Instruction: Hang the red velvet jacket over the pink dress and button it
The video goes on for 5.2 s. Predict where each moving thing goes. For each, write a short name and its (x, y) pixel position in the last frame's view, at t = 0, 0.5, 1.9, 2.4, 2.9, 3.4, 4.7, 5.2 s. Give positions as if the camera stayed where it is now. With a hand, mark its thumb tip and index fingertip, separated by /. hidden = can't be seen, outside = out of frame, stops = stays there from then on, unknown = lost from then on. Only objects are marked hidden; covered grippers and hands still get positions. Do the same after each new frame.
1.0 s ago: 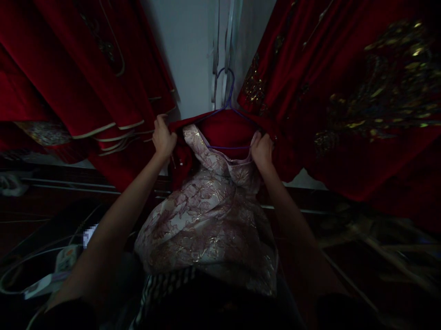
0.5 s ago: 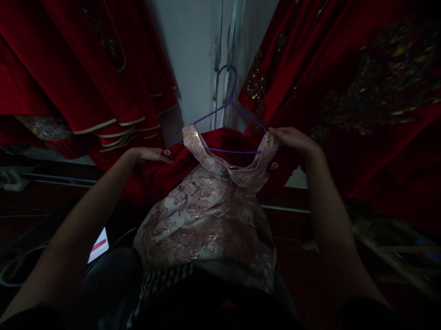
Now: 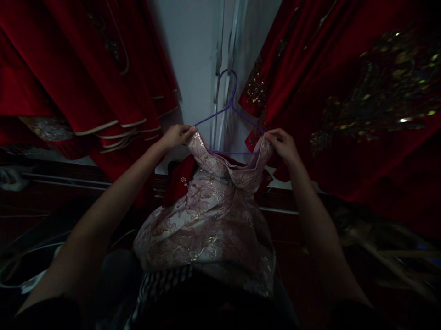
pink brocade dress: (215, 209) (214, 212) (214, 217) (215, 218) (218, 217) (214, 211) stops
left hand: (195, 130)/(194, 137) (183, 149)/(178, 157) (223, 171)/(224, 170) (223, 171)/(223, 170) (232, 161)/(235, 163) (179, 147)/(180, 147) (177, 140)/(178, 141) (175, 144)/(175, 146)
right hand: (266, 135)/(265, 135) (276, 156)/(275, 158) (290, 142)/(288, 142) (298, 143)/(297, 142) (268, 127)/(266, 126) (269, 128)/(267, 127) (272, 125)/(270, 125) (274, 124)/(272, 124)

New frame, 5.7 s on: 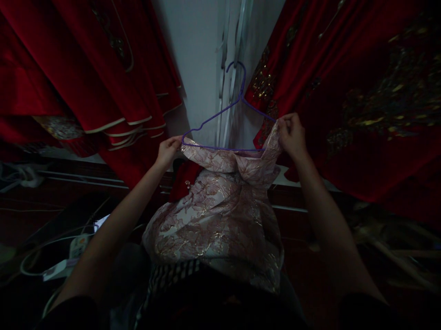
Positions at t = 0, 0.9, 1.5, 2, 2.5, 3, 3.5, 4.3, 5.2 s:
red velvet jacket: (185, 179) (185, 179) (185, 179) (193, 168) (179, 159) (199, 152) (195, 148) (225, 135) (226, 139)
pink brocade dress: (222, 209) (223, 208) (222, 208) (222, 209) (222, 210) (224, 212) (222, 228) stops
left hand: (182, 141)/(185, 138) (180, 145)/(179, 141) (194, 127)/(195, 124) (192, 176)/(189, 165) (178, 132)/(177, 134) (214, 110)/(210, 111) (205, 118)/(201, 122) (204, 133)/(202, 134) (212, 140)/(207, 138)
right hand: (281, 119)/(279, 119) (284, 117)/(281, 117) (276, 122)/(274, 123) (274, 123)/(271, 122) (274, 124)/(271, 124) (267, 119)/(268, 130) (229, 146)/(232, 147) (292, 124)/(293, 122) (234, 151)/(240, 144)

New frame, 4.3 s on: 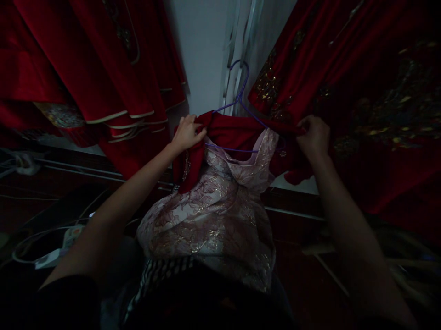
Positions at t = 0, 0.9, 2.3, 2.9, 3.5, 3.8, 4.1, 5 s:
red velvet jacket: (227, 134) (228, 137) (229, 143) (229, 144) (229, 144) stops
left hand: (206, 131)/(204, 132) (213, 139)/(208, 137) (226, 161)/(226, 160) (227, 162)/(228, 161) (230, 164)/(231, 163) (234, 190)/(225, 188) (240, 185)/(236, 182) (226, 176)/(224, 174)
right hand: (294, 128)/(295, 126) (235, 150)/(241, 144) (233, 158)/(230, 153) (230, 159)/(231, 152) (231, 160)/(234, 151) (232, 165)/(238, 153) (238, 160)/(240, 156) (248, 157)/(246, 155)

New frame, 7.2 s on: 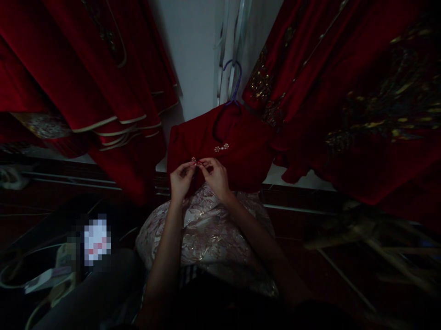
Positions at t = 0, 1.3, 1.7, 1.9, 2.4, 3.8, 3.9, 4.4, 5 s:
left hand: (195, 166)/(195, 163) (197, 168)/(195, 164) (197, 168)/(195, 164) (197, 168)/(195, 165) (194, 186)/(193, 177) (207, 192)/(207, 188) stops
right hand: (203, 166)/(201, 162) (204, 166)/(199, 166) (203, 167)/(197, 166) (203, 167)/(197, 165) (223, 180)/(218, 178) (216, 184)/(215, 182) (213, 186)/(212, 184) (211, 186)/(207, 184) (211, 186)/(206, 185)

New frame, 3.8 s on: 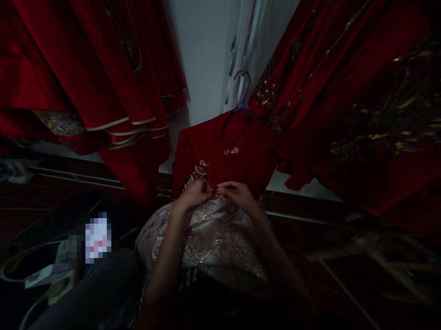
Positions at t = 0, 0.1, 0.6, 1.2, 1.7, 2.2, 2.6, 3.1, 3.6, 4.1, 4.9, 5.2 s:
left hand: (212, 194)/(211, 190) (212, 192)/(210, 190) (211, 191)/(208, 190) (212, 191)/(210, 189) (211, 190)/(211, 188) (209, 189)/(207, 185) (211, 191)/(208, 188) (211, 190)/(211, 188) (218, 183)/(216, 176) (209, 167)/(209, 166) (239, 154)/(234, 151) (236, 155)/(237, 154)
right hand: (221, 187)/(220, 185) (218, 188)/(217, 187) (215, 188)/(211, 187) (215, 188)/(211, 187) (216, 188)/(213, 181) (217, 189)/(221, 181) (239, 177)/(243, 174) (218, 190)/(217, 185) (222, 190)/(224, 185) (225, 197)/(226, 194) (245, 203)/(245, 199) (245, 186)/(244, 175)

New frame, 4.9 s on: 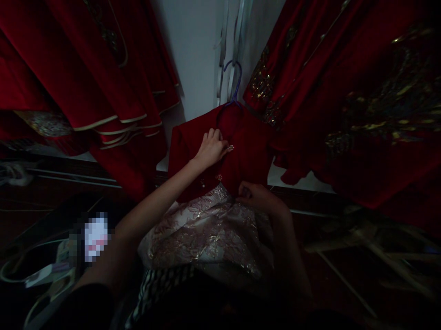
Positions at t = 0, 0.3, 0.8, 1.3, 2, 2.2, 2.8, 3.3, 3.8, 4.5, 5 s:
red velvet jacket: (223, 154) (224, 156) (225, 137) (225, 135) (184, 186) (186, 169) stops
pink brocade dress: (210, 229) (210, 229) (210, 229) (210, 229) (218, 211) (218, 211) (217, 212) (215, 217) (213, 222) (220, 220) (215, 212)
left hand: (232, 150)/(227, 148) (229, 151)/(231, 151) (194, 137)/(192, 118) (174, 132)/(175, 131) (200, 187)/(188, 189) (198, 134)/(197, 123) (184, 145)/(180, 150) (235, 164)/(234, 163) (232, 172)/(231, 172) (241, 162)/(242, 163) (183, 135)/(185, 138)
right hand: (239, 200)/(239, 196) (238, 183)/(237, 172) (231, 137)/(248, 132) (268, 134)/(267, 130) (276, 135)/(273, 130) (274, 134)/(272, 130) (295, 138)/(291, 138) (278, 147)/(273, 147) (305, 143)/(301, 142) (275, 127)/(268, 126) (273, 127)/(273, 127)

